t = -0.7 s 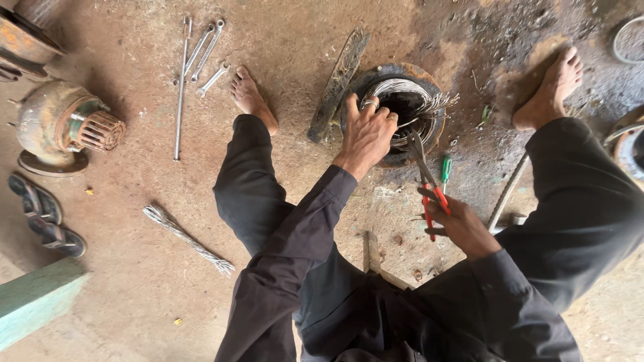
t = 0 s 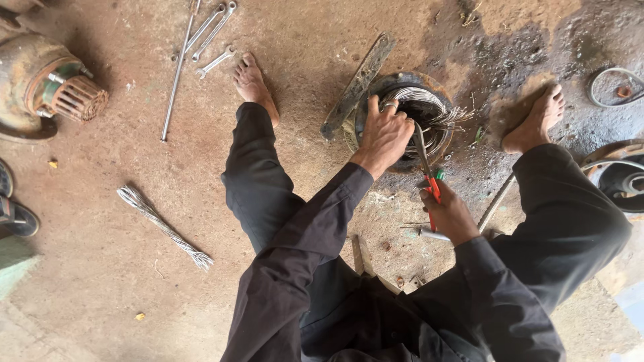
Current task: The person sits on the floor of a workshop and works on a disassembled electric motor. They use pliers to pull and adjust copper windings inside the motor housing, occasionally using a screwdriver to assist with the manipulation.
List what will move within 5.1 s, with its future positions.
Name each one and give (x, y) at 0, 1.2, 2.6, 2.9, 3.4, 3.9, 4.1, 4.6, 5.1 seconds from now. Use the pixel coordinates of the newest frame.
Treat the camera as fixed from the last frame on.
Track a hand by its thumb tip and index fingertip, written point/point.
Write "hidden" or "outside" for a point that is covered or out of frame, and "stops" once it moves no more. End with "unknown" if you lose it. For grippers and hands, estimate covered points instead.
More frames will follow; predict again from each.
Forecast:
red-handled cutting pliers: (429, 177) (467, 185) (455, 205) (445, 207) (435, 189) (427, 176) (424, 179) (419, 180) (420, 176)
left hand: (405, 127)/(405, 127) (427, 164)/(418, 128) (393, 137)/(388, 147) (399, 140)/(389, 147) (399, 129)/(396, 130) (402, 130)/(399, 129) (402, 130)/(398, 132) (400, 129)/(397, 130) (400, 138)/(389, 127)
right hand: (419, 192)/(421, 180) (452, 194)/(445, 202) (450, 225)/(441, 226) (444, 228)/(430, 222) (433, 207)/(426, 200) (424, 192)/(415, 182) (417, 186)/(409, 182) (405, 183)/(409, 201) (409, 190)/(404, 195)

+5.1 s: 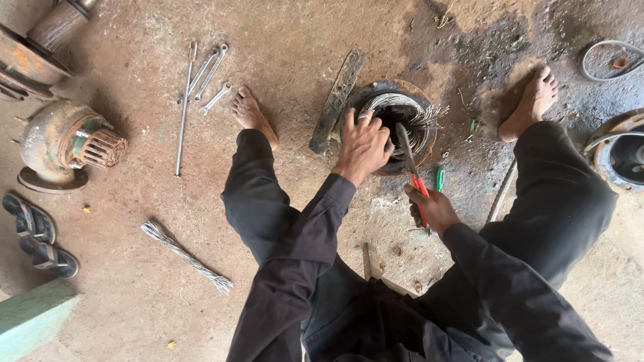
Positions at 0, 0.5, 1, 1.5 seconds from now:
red-handled cutting pliers: (415, 176) (473, 176) (477, 175) (478, 179)
left hand: (391, 142)/(380, 134) (400, 154)/(398, 121) (447, 145)/(400, 124) (404, 157)/(406, 138)
right hand: (405, 191)/(403, 197) (459, 184)/(447, 199) (463, 184)/(448, 198) (462, 199)/(465, 196)

